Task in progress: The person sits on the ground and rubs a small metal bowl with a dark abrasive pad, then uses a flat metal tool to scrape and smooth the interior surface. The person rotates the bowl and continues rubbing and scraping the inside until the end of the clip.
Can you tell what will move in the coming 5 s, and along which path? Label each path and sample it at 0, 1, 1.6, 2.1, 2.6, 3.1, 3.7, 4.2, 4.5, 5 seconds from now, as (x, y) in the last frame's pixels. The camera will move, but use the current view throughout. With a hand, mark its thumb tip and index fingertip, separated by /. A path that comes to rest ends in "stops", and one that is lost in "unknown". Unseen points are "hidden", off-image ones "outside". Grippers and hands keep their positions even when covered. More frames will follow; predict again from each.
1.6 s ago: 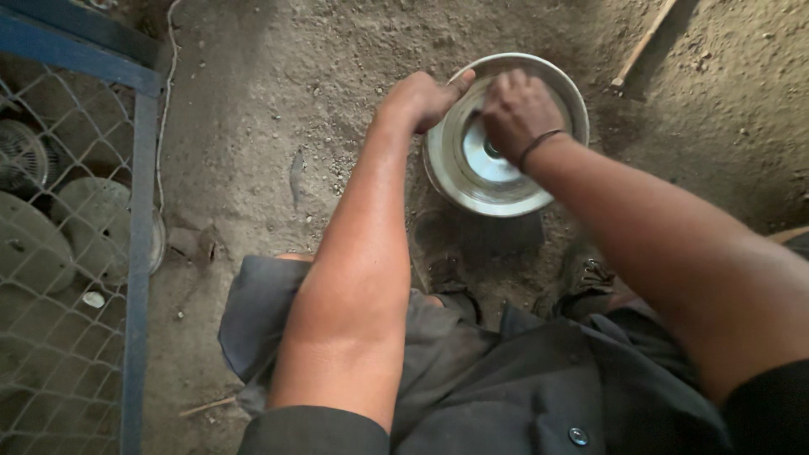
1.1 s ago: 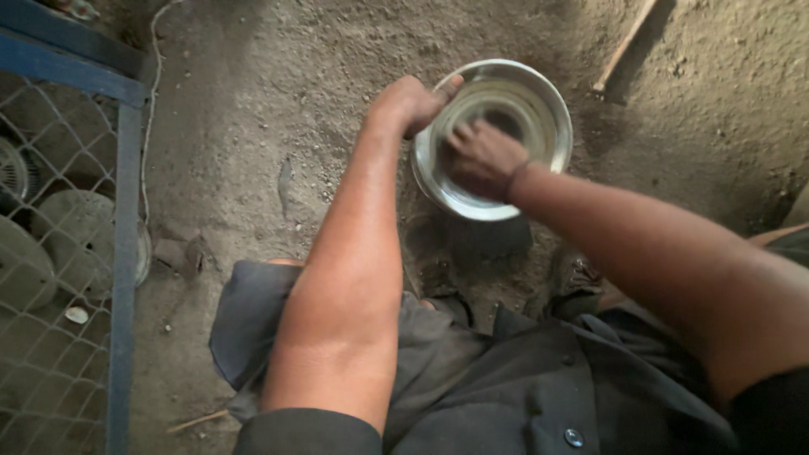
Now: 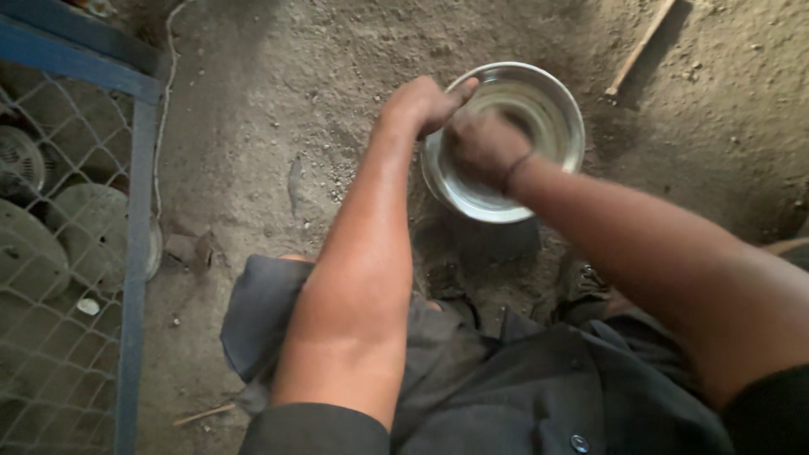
left hand: (476, 83)/(434, 110) (476, 104)/(444, 112) (447, 137)/(443, 126) (444, 144)/(442, 137) (447, 148)/(445, 142) (442, 144)/(442, 139) (440, 147)/(437, 138) (440, 144)/(439, 136) (441, 140)/(438, 132) (439, 137)/(436, 129)
right hand: (461, 151)/(463, 144) (517, 111)/(520, 117) (491, 117)/(494, 117) (468, 128)/(470, 119) (533, 149)/(535, 147) (532, 143)/(537, 141) (501, 123)/(508, 118) (519, 128)/(524, 128) (506, 125)/(514, 123) (499, 129)/(509, 118)

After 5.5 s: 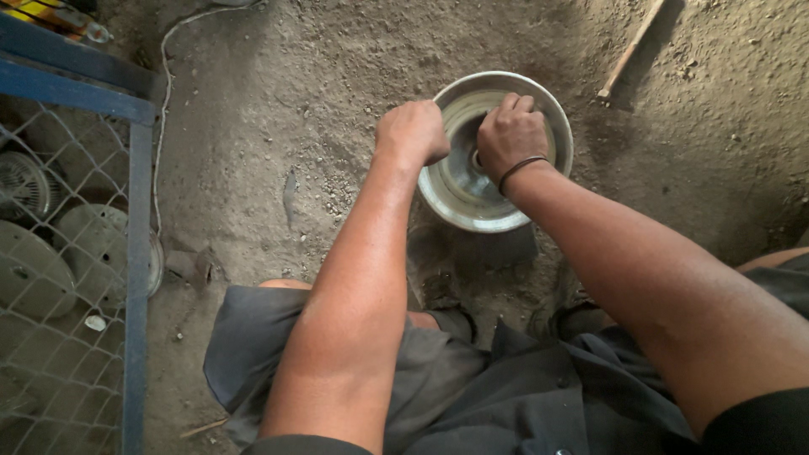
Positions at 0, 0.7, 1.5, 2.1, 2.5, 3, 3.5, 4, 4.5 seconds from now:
round metal bowl with center hole: (494, 152) (494, 151) (478, 150) (467, 135) (461, 121) (465, 133) stops
dark abrasive pad: hidden hidden (560, 126) (520, 108) (575, 145) (562, 134) (549, 123) (546, 108) (508, 110)
left hand: (431, 142)/(428, 133) (429, 141)/(426, 132) (446, 133)/(415, 117) (429, 108)/(395, 91) (409, 118)/(374, 94) (341, 133)/(317, 98) (173, 291)/(173, 285) (186, 258)/(188, 247) (223, 192)/(218, 193)
right hand: (495, 130)/(508, 119) (494, 129)/(504, 119) (556, 117)/(570, 113) (510, 95)/(522, 90) (563, 143)/(574, 127) (577, 120)/(587, 112) (546, 115)/(567, 116) (539, 100)/(560, 94) (502, 104)/(516, 95)

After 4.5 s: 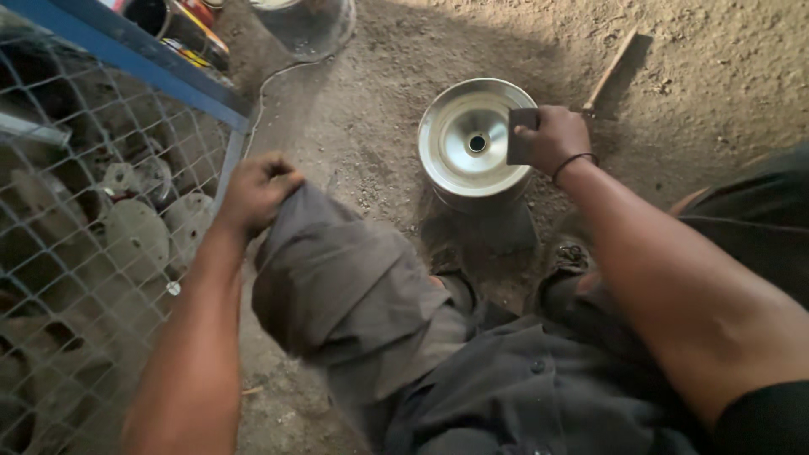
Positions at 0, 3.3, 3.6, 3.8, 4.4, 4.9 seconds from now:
round metal bowl with center hole: (478, 138) (478, 138) (478, 138) (478, 138) (484, 161) (485, 162)
dark abrasive pad: (522, 135) (559, 145) (544, 129) (537, 137) (536, 163) (539, 166)
right hand: (516, 130)/(529, 125) (559, 131)/(560, 127) (546, 113)/(550, 112) (530, 130)/(551, 124) (529, 155)/(548, 160) (529, 154)/(556, 163)

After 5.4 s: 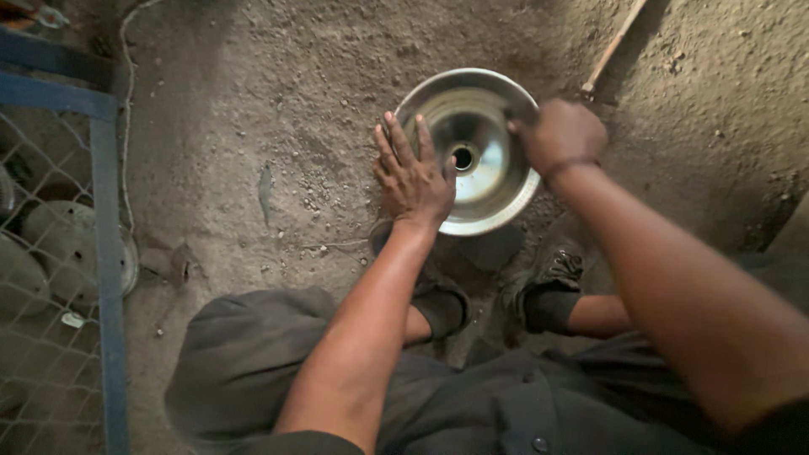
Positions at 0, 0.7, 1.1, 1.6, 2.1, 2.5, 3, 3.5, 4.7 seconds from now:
dark abrasive pad: (518, 134) (528, 153) (531, 146) (524, 132) (522, 126) (508, 96) (506, 94) (509, 102) (493, 88)
right hand: (506, 124)/(536, 135) (519, 135)/(551, 143) (518, 134)/(549, 141) (515, 124)/(548, 136) (513, 119)/(544, 122) (501, 105)/(536, 107) (498, 98)/(529, 101) (498, 106)/(529, 107) (490, 96)/(520, 96)

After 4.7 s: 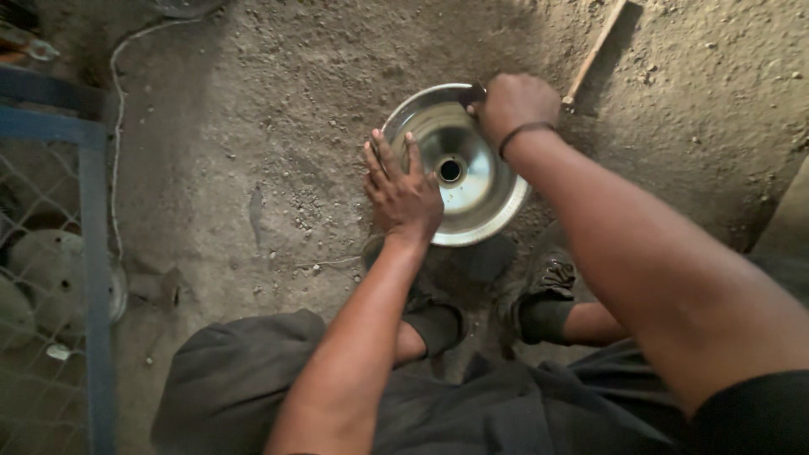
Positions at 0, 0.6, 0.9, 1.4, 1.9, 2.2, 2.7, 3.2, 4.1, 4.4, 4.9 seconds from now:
dark abrasive pad: (473, 99) (489, 119) (498, 124) (502, 131) (512, 153) (491, 123) (488, 119) (483, 113) (494, 121) (516, 157) (515, 155)
right hand: (471, 106)/(499, 105) (483, 117)/(511, 116) (488, 130)/(519, 128) (494, 134)/(522, 137) (504, 152)/(531, 155) (482, 120)/(512, 121) (484, 122)/(510, 121) (477, 119)/(504, 120) (488, 122)/(514, 128) (508, 152)/(534, 153) (506, 149)/(533, 153)

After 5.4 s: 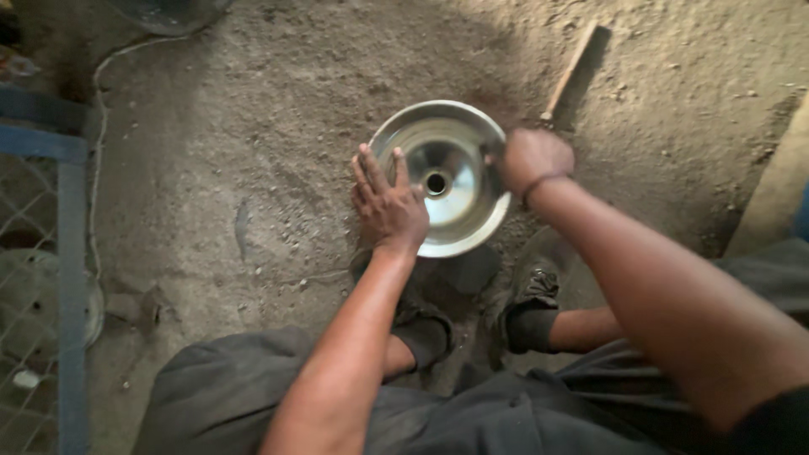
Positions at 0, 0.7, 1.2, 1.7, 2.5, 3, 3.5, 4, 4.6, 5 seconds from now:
dark abrasive pad: (493, 159) (498, 172) (462, 122) (473, 140) (486, 149) (464, 131) (461, 123) (460, 120) (488, 145) (450, 119)
right hand: (482, 159)/(510, 159) (493, 174)/(516, 176) (460, 129)/(487, 125) (474, 143)/(496, 138) (478, 151)/(504, 151) (462, 139)/(488, 135) (465, 130)/(487, 121) (460, 128)/(488, 122) (480, 146)/(504, 143) (450, 131)/(479, 120)

